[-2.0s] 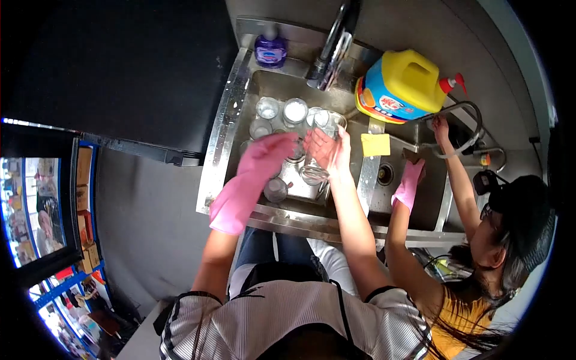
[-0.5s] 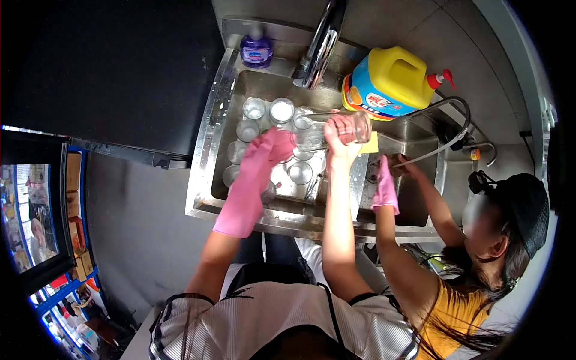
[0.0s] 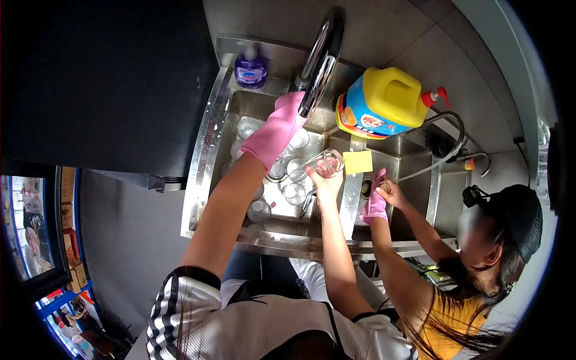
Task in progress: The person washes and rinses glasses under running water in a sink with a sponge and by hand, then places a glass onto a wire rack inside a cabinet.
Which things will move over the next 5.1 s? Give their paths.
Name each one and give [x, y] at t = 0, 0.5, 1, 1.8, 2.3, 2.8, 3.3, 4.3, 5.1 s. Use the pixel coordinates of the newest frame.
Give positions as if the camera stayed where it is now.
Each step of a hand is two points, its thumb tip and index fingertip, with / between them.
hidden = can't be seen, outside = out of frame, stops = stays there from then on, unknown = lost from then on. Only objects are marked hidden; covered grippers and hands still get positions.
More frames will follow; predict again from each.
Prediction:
tall clear drinking glass: [324, 165] [319, 163] [320, 164] [287, 123] [299, 133] [290, 128] [282, 129] [292, 133] [305, 151]
left hand: [309, 102]/[306, 100] [309, 90]/[311, 94] [311, 92]/[314, 94] [223, 150]/[232, 146] [213, 165]/[224, 160] [209, 171]/[220, 167] [208, 174]/[218, 170] [203, 176]/[213, 171] [195, 193]/[206, 187]
right hand: [307, 169]/[330, 152] [300, 169]/[320, 151] [302, 170]/[322, 152] [275, 125]/[283, 115] [312, 132]/[303, 122] [308, 126]/[289, 114] [305, 126]/[288, 120] [317, 126]/[306, 119] [313, 140]/[313, 142]

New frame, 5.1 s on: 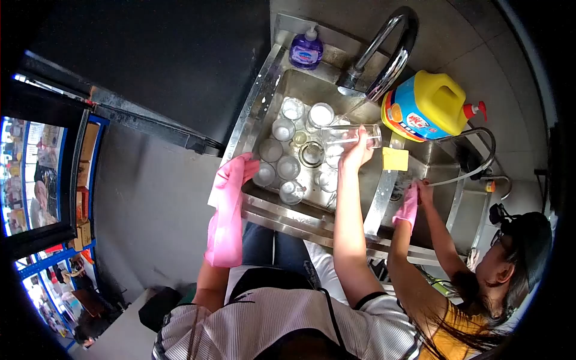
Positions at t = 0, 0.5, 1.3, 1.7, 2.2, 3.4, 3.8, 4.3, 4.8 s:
tall clear drinking glass: [352, 138] [362, 157] [228, 218] [42, 112] [81, 49] [83, 45] [83, 45] [82, 47] [64, 62]
left hand: [239, 159]/[250, 156] [245, 180]/[256, 175] [154, 211]/[161, 204] [100, 205]/[106, 199] [94, 206]/[99, 201] [95, 201]/[100, 197] stops
right hand: [361, 128]/[361, 131] [338, 154]/[372, 141] [277, 181]/[278, 161] [56, 110]/[53, 81] [83, 57]/[94, 35] [82, 56]/[98, 34] [80, 56]/[105, 25] [85, 59]/[100, 36] [77, 90]/[89, 70]

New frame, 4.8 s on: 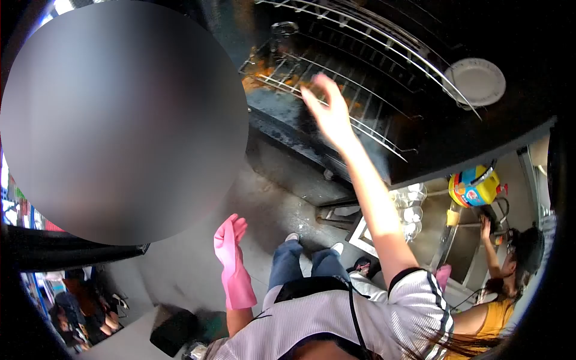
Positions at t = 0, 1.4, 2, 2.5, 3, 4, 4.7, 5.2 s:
clear drinking glass: hidden [412, 213] [397, 209] [396, 215] [409, 186] [429, 198] [407, 188] [408, 192]
left hand: [229, 221]/[235, 217] [407, 236]/[405, 232] [425, 217]/[421, 197] [435, 212]/[432, 191] [436, 199]/[432, 177] [438, 192]/[437, 188] [425, 199]/[420, 179] [431, 208]/[428, 193]
right hand: [306, 93]/[321, 80] [418, 213]/[418, 210] [427, 214]/[420, 216] [437, 213]/[430, 213] [442, 190]/[432, 184] [452, 187]/[457, 189] [434, 169]/[433, 178] [436, 180]/[437, 184]

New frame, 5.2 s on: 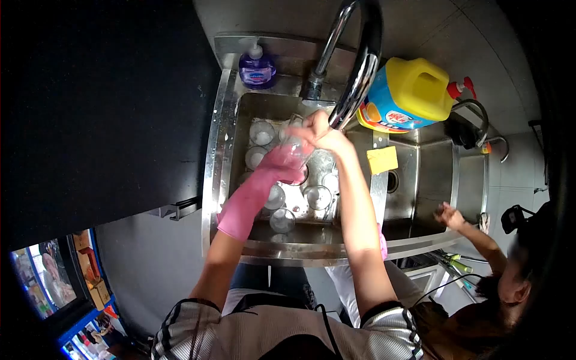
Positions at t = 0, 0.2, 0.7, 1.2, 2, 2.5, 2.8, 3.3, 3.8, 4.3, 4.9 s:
clear drinking glass: [298, 144] [307, 132] [290, 144] [276, 143] [273, 140] [272, 138] [299, 135] [310, 130] [288, 142] [311, 131] [310, 136]
left hand: [303, 177]/[301, 147] [307, 169]/[290, 141] [297, 175]/[292, 157] [292, 183]/[281, 161] [291, 183]/[278, 158] [288, 181]/[273, 155] [310, 183]/[300, 153] [288, 130]/[285, 111] [303, 139]/[307, 131] [310, 136]/[314, 123] [309, 144]/[314, 132]
right hand: [292, 127]/[303, 131] [309, 119]/[312, 112] [309, 144]/[312, 147] [358, 205]/[361, 199] [396, 167]/[369, 165] [407, 180]/[413, 168] [322, 162]/[345, 134] [301, 152]/[328, 123] [296, 161]/[313, 126] [332, 103]/[332, 99] [335, 103]/[341, 99]

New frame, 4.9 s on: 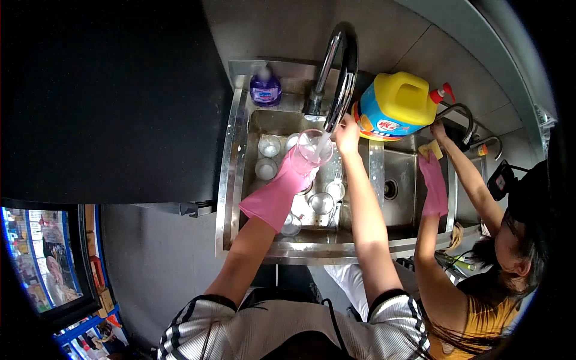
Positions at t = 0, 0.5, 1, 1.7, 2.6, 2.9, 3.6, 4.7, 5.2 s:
clear drinking glass: [313, 148] [302, 160] [298, 162] [317, 155] [300, 171] [325, 156] [315, 157] [322, 158] [308, 164]
left hand: [311, 152]/[316, 142] [288, 146]/[297, 145] [287, 149]/[293, 148] [295, 147]/[298, 146] [282, 162]/[285, 160] [304, 146]/[302, 146] [310, 161]/[304, 152] [306, 151]/[309, 149] [310, 187]/[300, 163]
right hand: [332, 116]/[337, 113] [301, 167]/[298, 163] [296, 152]/[293, 154] [305, 168]/[323, 150] [312, 154]/[306, 156] [330, 145]/[326, 148] [331, 147]/[313, 143] [331, 146]/[330, 145] [309, 151]/[316, 149]

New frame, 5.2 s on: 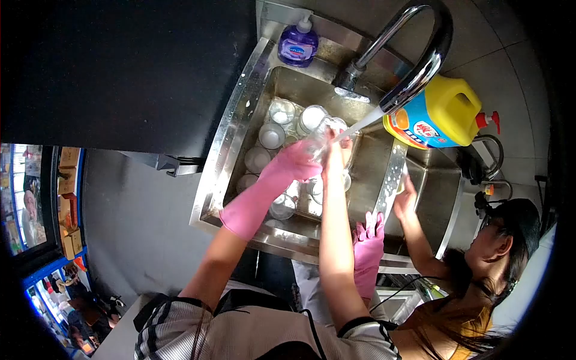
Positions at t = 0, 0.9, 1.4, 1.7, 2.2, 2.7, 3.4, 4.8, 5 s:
clear drinking glass: [326, 144] [325, 149] [329, 142] [329, 144] [323, 142] [318, 140] [332, 137] [332, 157] [332, 168]
left hand: [323, 171]/[317, 140] [320, 176]/[313, 150] [327, 166]/[313, 139] [328, 168]/[311, 136] [315, 151]/[314, 124] [302, 153]/[302, 132] [322, 155]/[314, 132] [251, 138]/[267, 133] [257, 141]/[270, 138]
right hand: [330, 130]/[337, 129] [367, 97]/[365, 100] [368, 97]/[365, 101] [371, 110]/[369, 106] [322, 138]/[314, 140] [311, 119]/[301, 133] [326, 128]/[355, 120] [329, 147]/[344, 136] [344, 152]/[338, 148]

